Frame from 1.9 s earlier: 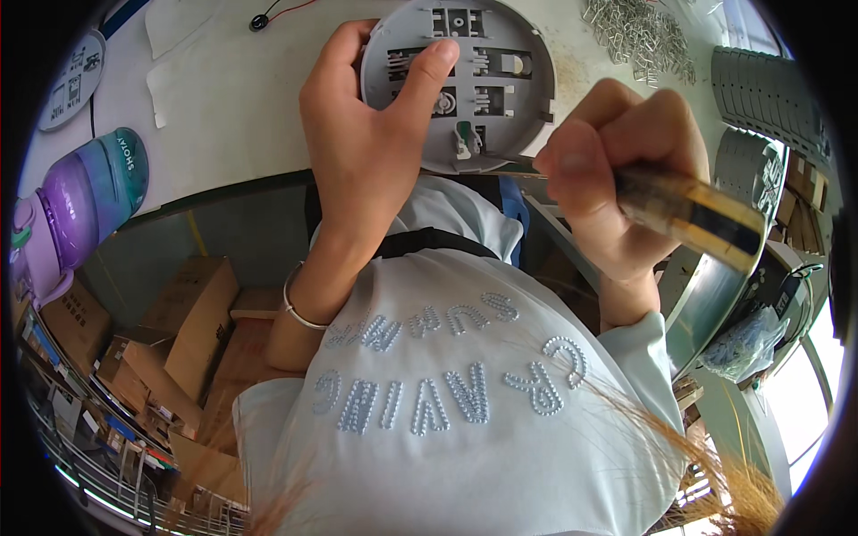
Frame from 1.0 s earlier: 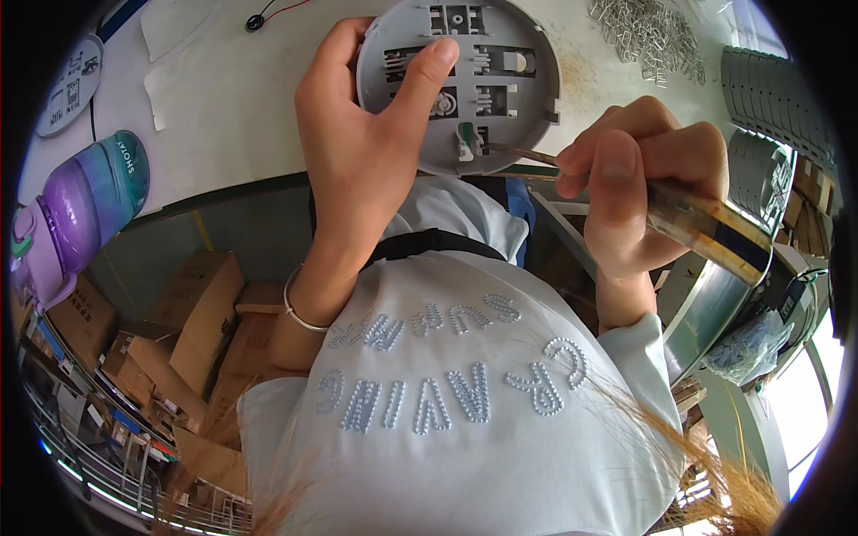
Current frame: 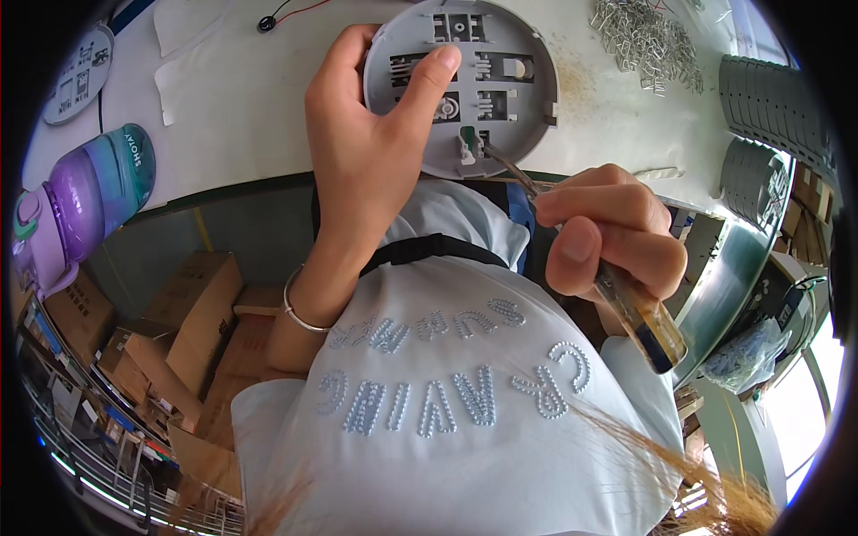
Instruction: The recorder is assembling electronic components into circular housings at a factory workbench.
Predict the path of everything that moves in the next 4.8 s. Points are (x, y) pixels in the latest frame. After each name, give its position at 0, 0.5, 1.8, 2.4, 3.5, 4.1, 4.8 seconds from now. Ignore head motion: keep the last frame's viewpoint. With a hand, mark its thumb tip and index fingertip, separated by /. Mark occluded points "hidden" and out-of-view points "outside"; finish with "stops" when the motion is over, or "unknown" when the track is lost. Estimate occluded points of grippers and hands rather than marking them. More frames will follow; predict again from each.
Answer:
round grey plastic housing: (461, 87) (463, 84) (438, 102) (457, 84) (481, 145) (463, 117) (462, 120)
screwdriver with yellow and black handle: (597, 268) (616, 242) (721, 157) (580, 50) stops
small green plug: (468, 134) (470, 130) hidden hidden (489, 50) (462, 58) (474, 59)
left hand: (456, 48)/(424, 50) (458, 44)/(425, 45) (382, 34)/(397, 53) (366, 45)/(384, 19) (439, 227)/(466, 112) (448, 203)/(429, 4) (465, 187)/outside
right hand: (529, 210)/(587, 231) (534, 176)/(595, 206) (707, 118)/(693, 120) (598, 73)/(589, 50) (533, 129)/(522, 58) (529, 153)/(542, 79) (474, 89)/(470, 48)

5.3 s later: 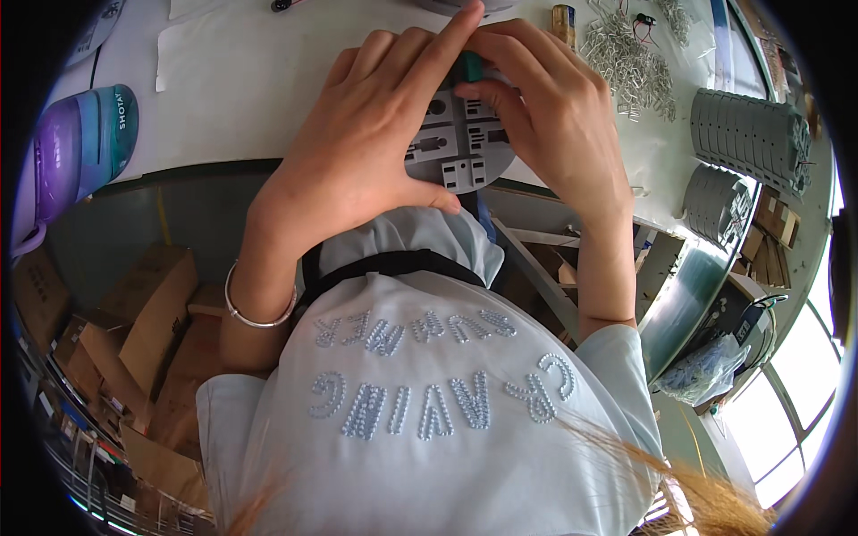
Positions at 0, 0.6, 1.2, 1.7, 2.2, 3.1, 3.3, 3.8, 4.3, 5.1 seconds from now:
round grey plastic housing: (453, 131) (461, 124) (458, 121) (448, 128) (459, 118) (468, 111) (469, 111) (482, 117) (496, 87) (444, 91)
small green plug: (469, 67) (645, 54) (531, 23) stops
left hand: (455, 196)/(463, 1) (436, 205)/(466, 8) (403, 189)/(476, 16) (401, 185)/(468, 7) (411, 189)/(446, 4) (425, 180)/(458, 2) (427, 173)/(449, 2) (452, 185)/(475, 36) (486, 169)/(463, 38) (475, 181)/(446, 37)
right hand: (468, 85)/(467, 39) (602, 64)/(617, 22) (557, 93)/(557, 54) (480, 127)/(464, 81) (660, 38)/(665, 24) (676, 21)/(677, 5) (665, 17)/(672, 6) (714, 76)/(718, 67) (682, 69)/(686, 49) (659, 45)/(657, 28)

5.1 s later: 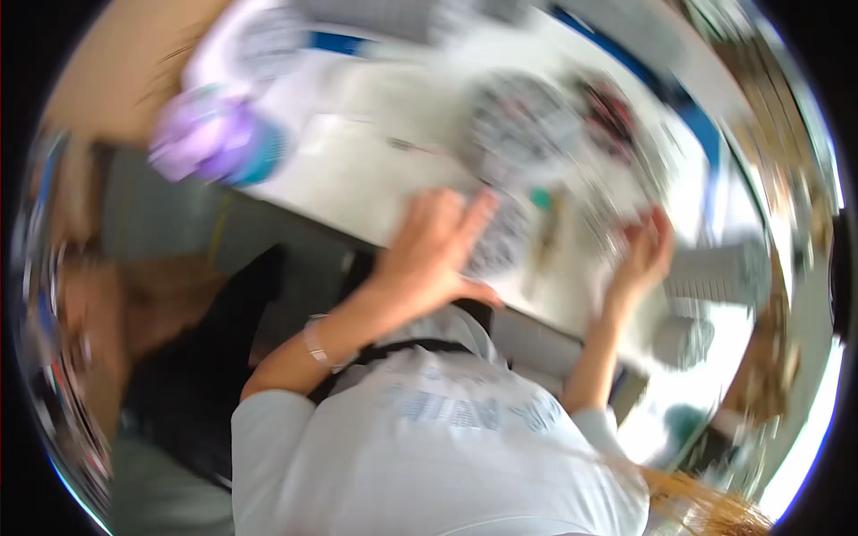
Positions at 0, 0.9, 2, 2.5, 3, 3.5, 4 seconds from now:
round grey plastic housing: (493, 236) (507, 241) (515, 235) stops
black buzzer with red and black wires: hidden (554, 288) (554, 259) (548, 246) (550, 256) (516, 275) (502, 240)
left hand: (493, 301)/(505, 202) (484, 293)/(502, 176) (544, 267)/(559, 244) (539, 260)/(552, 229) (542, 266)/(562, 241) (504, 283)/(516, 262) (499, 248)/(488, 204)
right hand: (652, 224)/(656, 210) (553, 286)/(554, 270) (572, 273)/(590, 248) (567, 284)/(579, 251) (579, 266)/(563, 256) (518, 282)/(523, 274) (502, 263)/(504, 237)

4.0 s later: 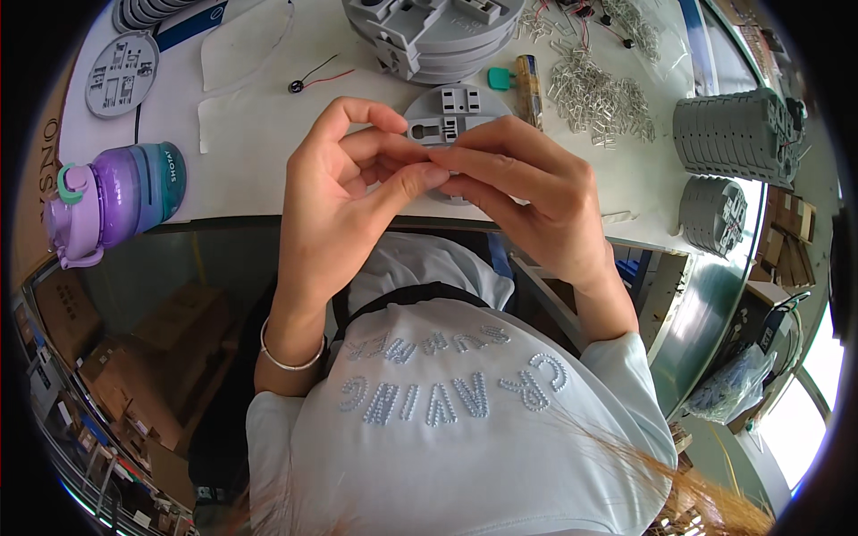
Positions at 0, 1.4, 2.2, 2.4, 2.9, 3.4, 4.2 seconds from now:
round grey plastic housing: (457, 134) (464, 138) (443, 148) (446, 150) (452, 145) (444, 148) (455, 145)
black buzzer with red and black wires: (434, 161) (431, 196) (421, 128) (422, 124) (426, 128) (418, 128) (434, 126)
left hand: (438, 169)/(400, 120) (418, 136)/(422, 107) (445, 171)/(416, 103) (417, 131)/(414, 110) (414, 130)/(401, 115) (403, 130)/(387, 117) (419, 128)/(409, 106)
right hand: (453, 185)/(438, 154) (437, 211)/(434, 185) (447, 142)/(434, 120) (462, 141)/(436, 122) (490, 136)/(465, 114) (471, 163)/(453, 132) (477, 139)/(462, 123)

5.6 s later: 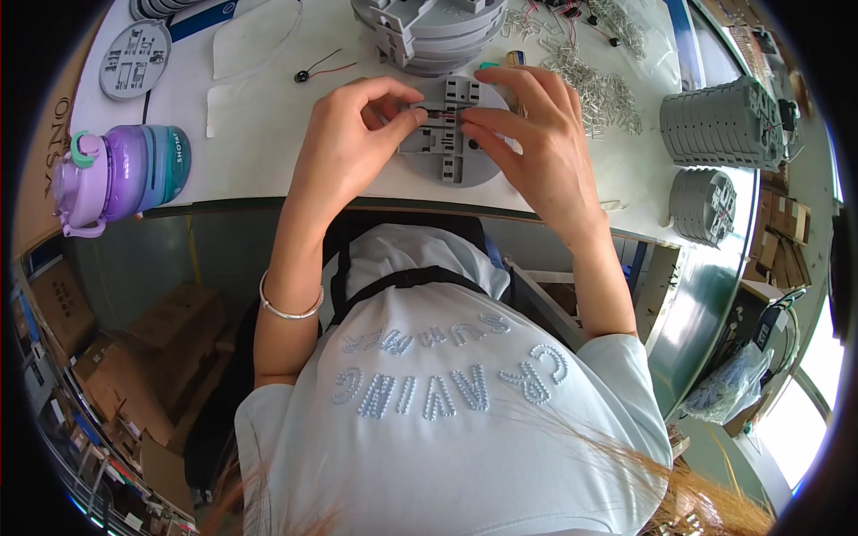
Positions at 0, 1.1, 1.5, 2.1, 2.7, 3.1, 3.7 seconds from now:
round grey plastic housing: (454, 130) (480, 153) outside outside outside stops
black buzzer with red and black wires: (429, 114) (441, 137) outside outside outside stops
left hand: (420, 122)/(413, 105) (423, 174)/(403, 105) (466, 75)/outside (464, 67)/outside outside outside unknown
right hand: (478, 132)/(480, 115) (495, 216)/(479, 96) (535, 32)/outside (501, 40)/outside (548, 47)/outside (623, 116)/(633, 10) (627, 119)/(630, 65)

